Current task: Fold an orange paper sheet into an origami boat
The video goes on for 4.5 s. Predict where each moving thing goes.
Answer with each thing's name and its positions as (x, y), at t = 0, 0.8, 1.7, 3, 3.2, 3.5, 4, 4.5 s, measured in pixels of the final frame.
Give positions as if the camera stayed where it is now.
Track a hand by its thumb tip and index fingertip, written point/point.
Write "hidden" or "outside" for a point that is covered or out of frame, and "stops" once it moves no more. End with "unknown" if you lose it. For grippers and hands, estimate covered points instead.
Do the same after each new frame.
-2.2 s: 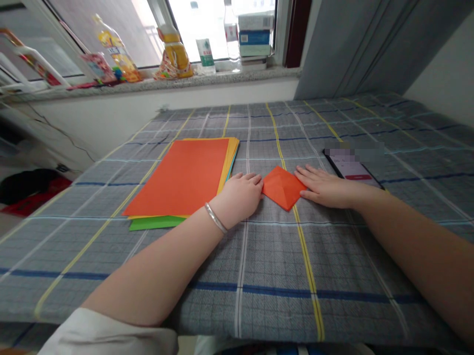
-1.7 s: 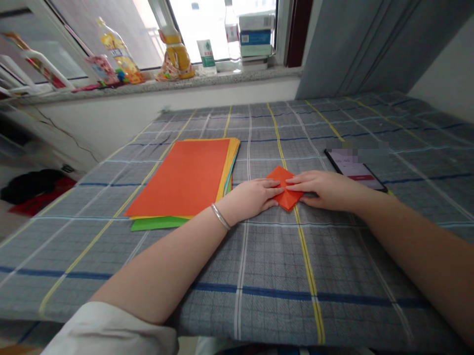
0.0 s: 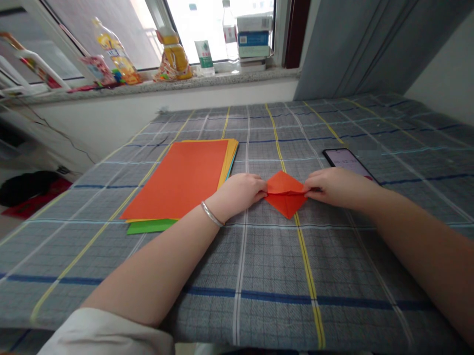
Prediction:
folded orange paper: (285, 193) (286, 197) (287, 202) stops
left hand: (266, 193)/(264, 196) (268, 193)/(270, 195) (267, 196)/(262, 204) (270, 190)/(266, 192) (270, 189)/(266, 191) (270, 190)/(273, 186) (271, 191)/(275, 186) (269, 190)/(271, 191)
right hand: (307, 194)/(307, 199) (301, 197)/(294, 196) (306, 199)/(304, 200) (291, 189)/(301, 195) (291, 189)/(301, 194) (292, 190)/(301, 194) (292, 189)/(300, 193) (295, 189)/(291, 184)

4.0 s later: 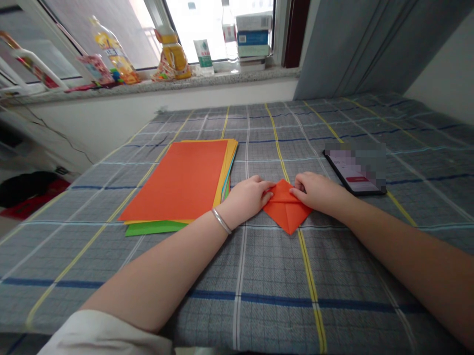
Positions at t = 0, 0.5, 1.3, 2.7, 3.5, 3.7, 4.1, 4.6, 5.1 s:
folded orange paper: (286, 204) (286, 204) (286, 204) (288, 206) (290, 205) (290, 205) (289, 194) stops
left hand: (272, 192)/(275, 186) (270, 190)/(272, 191) (257, 200)/(260, 198) (287, 215)/(290, 189) unknown
right hand: (292, 189)/(300, 193) (295, 189)/(292, 184) (286, 194)/(282, 188) (289, 190)/(286, 174) (301, 196)/(310, 200) (299, 197)/(311, 204) (300, 187)/(310, 194) (302, 186)/(304, 186) (296, 194)/(285, 195)

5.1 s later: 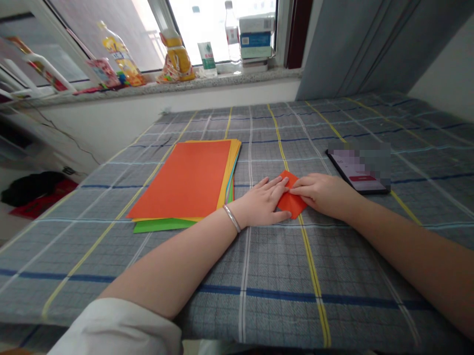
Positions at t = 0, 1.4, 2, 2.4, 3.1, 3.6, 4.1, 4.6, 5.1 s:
left hand: (291, 217)/(288, 184) (290, 217)/(286, 191) (290, 215)/(290, 189) (285, 206)/(277, 198) (273, 206)/(261, 205) (270, 190)/(262, 190) (285, 194)/(281, 180) (287, 192)/(284, 177) (285, 192)/(278, 181)
right hand: (299, 193)/(288, 194) (327, 193)/(322, 200) (298, 196)/(288, 196) (300, 196)/(293, 200) unknown

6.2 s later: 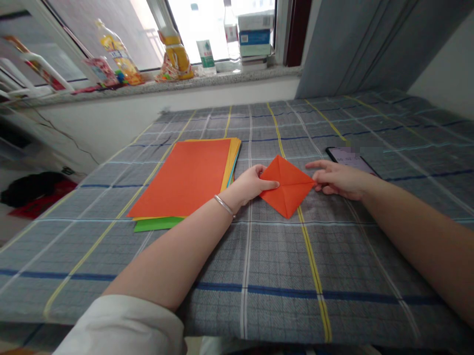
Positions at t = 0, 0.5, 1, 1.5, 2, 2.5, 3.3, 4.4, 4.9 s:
folded orange paper: (285, 185) (285, 192) (289, 192) (300, 184) (301, 184) (299, 185) (291, 179) (308, 156) (288, 181)
left hand: (280, 185)/(273, 176) (282, 193)/(282, 174) (278, 193)/(283, 182) (271, 188)/(273, 183) (269, 187)/(275, 184) (267, 188)/(274, 177) (270, 174)/(272, 182) (276, 167)/(274, 179) (275, 183)/(278, 177)
right hand: (311, 180)/(304, 168) (289, 187)/(288, 192) (293, 186)/(292, 190) (302, 181)/(303, 183) (305, 179)/(305, 182) (307, 181)/(307, 185) (310, 184)/(294, 176) (309, 174)/(311, 172) (294, 198)/(299, 193)

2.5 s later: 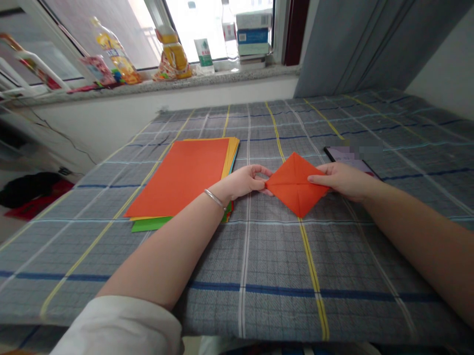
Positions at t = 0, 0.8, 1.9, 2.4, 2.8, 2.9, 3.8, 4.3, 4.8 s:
folded orange paper: (297, 184) (289, 178) (306, 155) (287, 180) (290, 184) (291, 187) (291, 197) stops
left hand: (266, 188)/(272, 176) (269, 173)/(270, 181) (274, 166)/(272, 178) (273, 183)/(277, 176) (272, 180)/(277, 180) (273, 180)/(281, 179) (283, 188)/(288, 176) (287, 202)/(288, 180) (279, 204)/(278, 180)
right hand: (305, 180)/(305, 184) (308, 183)/(293, 175) (308, 173)/(309, 171) (293, 197)/(297, 192) (296, 182)/(296, 166) (295, 179)/(295, 163) (298, 180)/(296, 179) (286, 196)/(280, 174) (296, 196)/(288, 176)

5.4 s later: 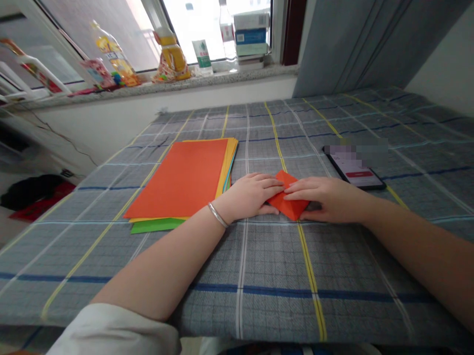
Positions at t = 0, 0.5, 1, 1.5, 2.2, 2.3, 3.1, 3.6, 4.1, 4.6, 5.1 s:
folded orange paper: (288, 196) (287, 192) stops
left hand: (283, 216)/(286, 190) (283, 210)/(283, 195) (279, 204)/(274, 202) (280, 202)/(275, 200) (272, 196)/(265, 199) (272, 197)/(264, 200) (270, 193)/(261, 197) (269, 194)/(262, 196) (261, 199)/(260, 198) (258, 199)/(258, 200) (255, 197)/(257, 199)
right hand: (300, 214)/(287, 202) (295, 208)/(288, 210) (295, 205)/(291, 207) (294, 203)/(289, 203) (302, 193)/(307, 197) (301, 194)/(306, 198) (293, 192)/(296, 193) (292, 192)/(303, 195) stops

